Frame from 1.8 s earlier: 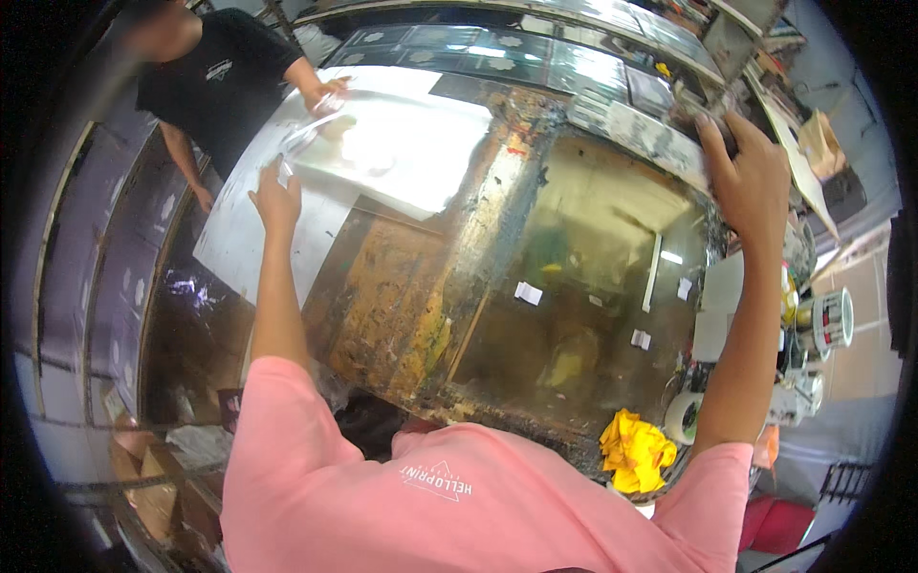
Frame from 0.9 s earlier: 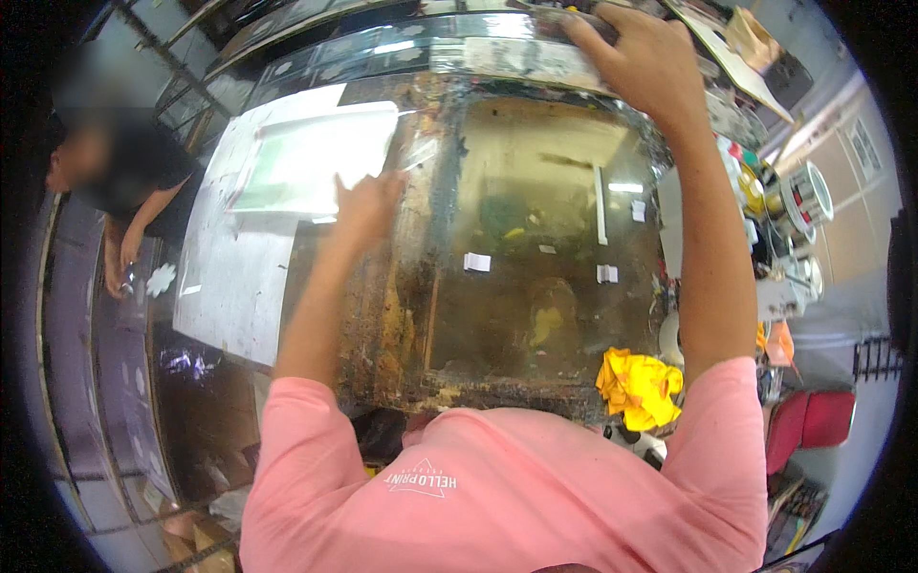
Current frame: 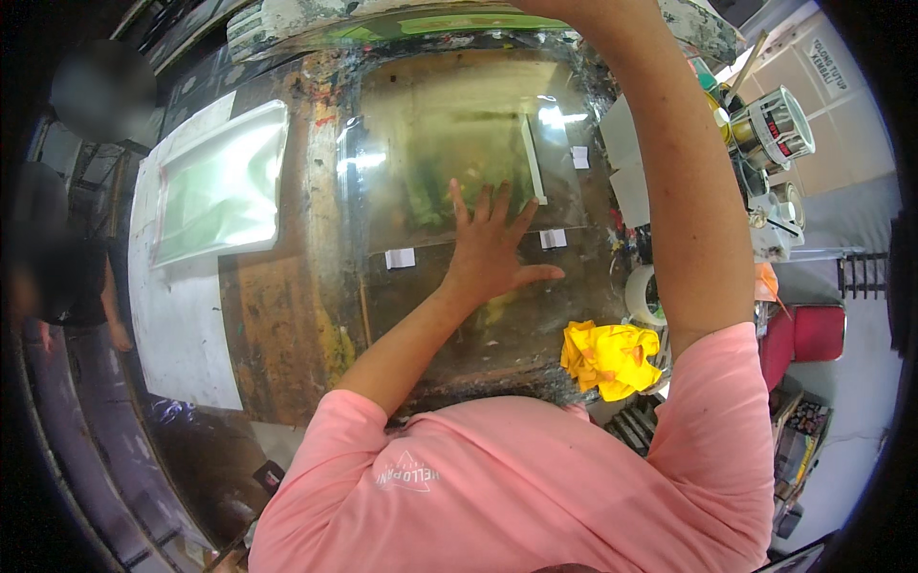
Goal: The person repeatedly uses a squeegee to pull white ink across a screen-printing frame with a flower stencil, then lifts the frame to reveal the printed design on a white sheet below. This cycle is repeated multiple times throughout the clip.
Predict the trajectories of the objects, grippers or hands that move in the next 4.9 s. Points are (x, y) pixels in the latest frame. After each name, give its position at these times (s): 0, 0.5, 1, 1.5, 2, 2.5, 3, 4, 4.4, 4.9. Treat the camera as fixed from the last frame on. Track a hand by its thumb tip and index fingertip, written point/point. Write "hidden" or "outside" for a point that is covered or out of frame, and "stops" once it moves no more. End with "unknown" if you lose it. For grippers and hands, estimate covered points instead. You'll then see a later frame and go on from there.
screen-printing frame: (473, 17) (469, 52) (471, 142) (469, 144) (471, 142) (462, 104) outside (405, 7) (432, 5) (465, 19)
wooden squeegee: outside (467, 2) (479, 241) (455, 78) (476, 205) (449, 62) (441, 27) outside hidden hidden
clear plastic sheet: (466, 165) (459, 179) (459, 179) (459, 179) (459, 179) (459, 179) (457, 147) (134, 301) stops
clear plastic sheet: hidden hidden hidden hidden hidden hidden hidden (218, 190) (268, 187) (461, 159)
left hand: (559, 275)/(531, 197) (435, 173)/(371, 126) (434, 280)/(373, 227) (435, 283)/(366, 221) (431, 274)/(365, 219) (413, 220)/(317, 164) (388, 197)/(348, 168) (264, 218)/(251, 198) (353, 204)/(330, 180) (566, 267)/(533, 189)
right hand: outside (426, 21)/outside (472, 257)/(486, 234) (442, 87)/(457, 78) (467, 220)/(484, 194) (437, 67)/(479, 49) outside outside outside outside

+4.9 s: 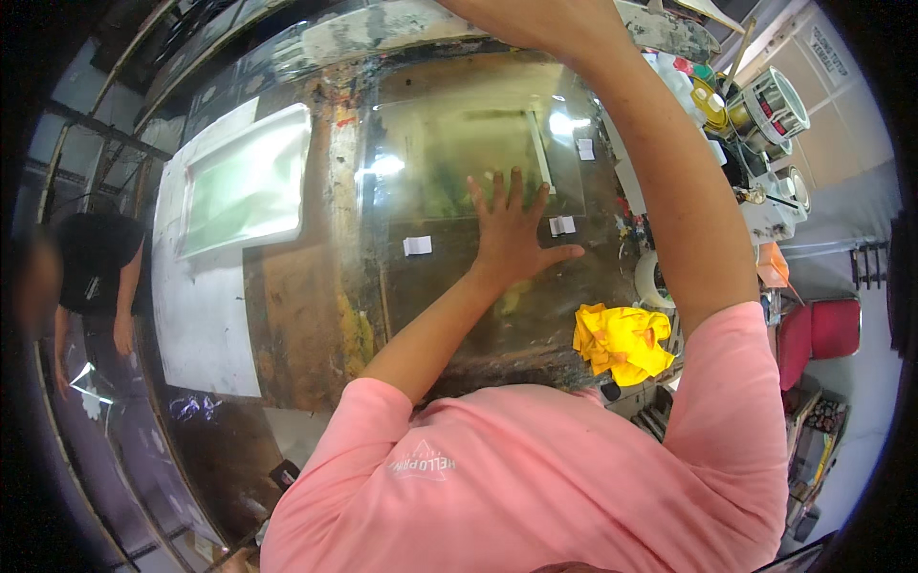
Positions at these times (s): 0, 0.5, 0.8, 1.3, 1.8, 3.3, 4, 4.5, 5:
screen-printing frame: (466, 21) (471, 31) (452, 29) (480, 137) (481, 144) (469, 27) (435, 40) (441, 23) (435, 17)
wooden squeegee: hidden hidden hidden (483, 181) (487, 152) outside outside outside outside
clear plastic sheet: (473, 155) (475, 160) (472, 162) hidden hidden (482, 151) (303, 192) (207, 295) (199, 425)
left hand: (577, 254)/(543, 182) (582, 257)/(549, 181) (574, 246)/(544, 172) (446, 244)/(385, 196) (452, 274)/(393, 222) (447, 250)/(387, 209) (240, 255)/(222, 242) (225, 254)/(200, 241) (259, 211)/(259, 203)
right hand: outside outside outside (477, 198)/(491, 172) (472, 168)/(478, 148) outside outside outside outside

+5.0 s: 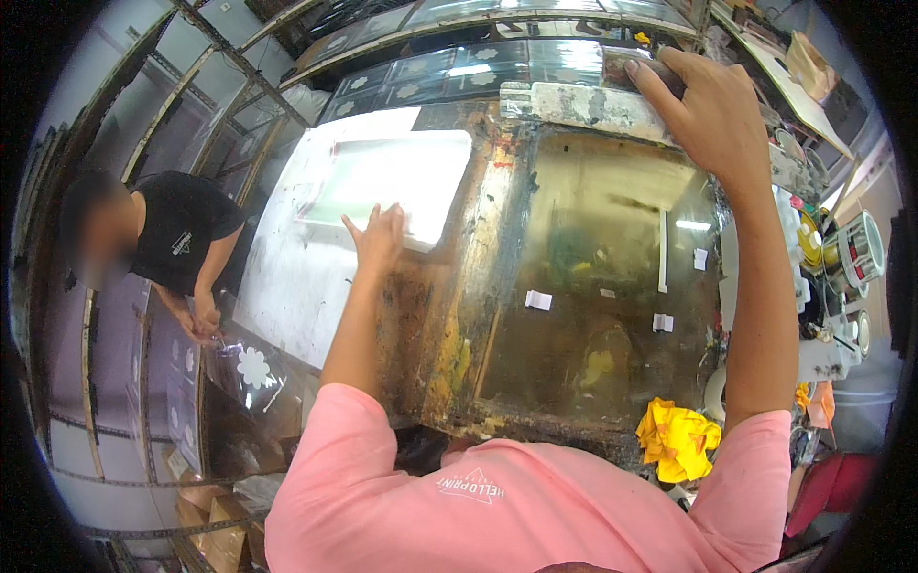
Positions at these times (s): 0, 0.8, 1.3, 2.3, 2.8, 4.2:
screen-printing frame: (624, 112) (654, 126) (649, 129) (622, 227) (619, 226) (636, 115)
wooden squeegee: (638, 67) hidden hidden (603, 308) (613, 168) hidden
clear plastic sheet: (387, 186) (602, 228) (606, 239) hidden hidden (617, 234)
left hand: (398, 212)/(397, 205) (656, 347)/(650, 276) (654, 356)/(650, 288) (555, 328)/(520, 269) (555, 332)/(517, 262) (559, 316)/(517, 258)
right hand: (637, 75)/(665, 66) (631, 65)/(666, 82) (632, 54)/(670, 74) (593, 319)/(609, 303) (602, 171)/(613, 163) (627, 68)/(669, 89)

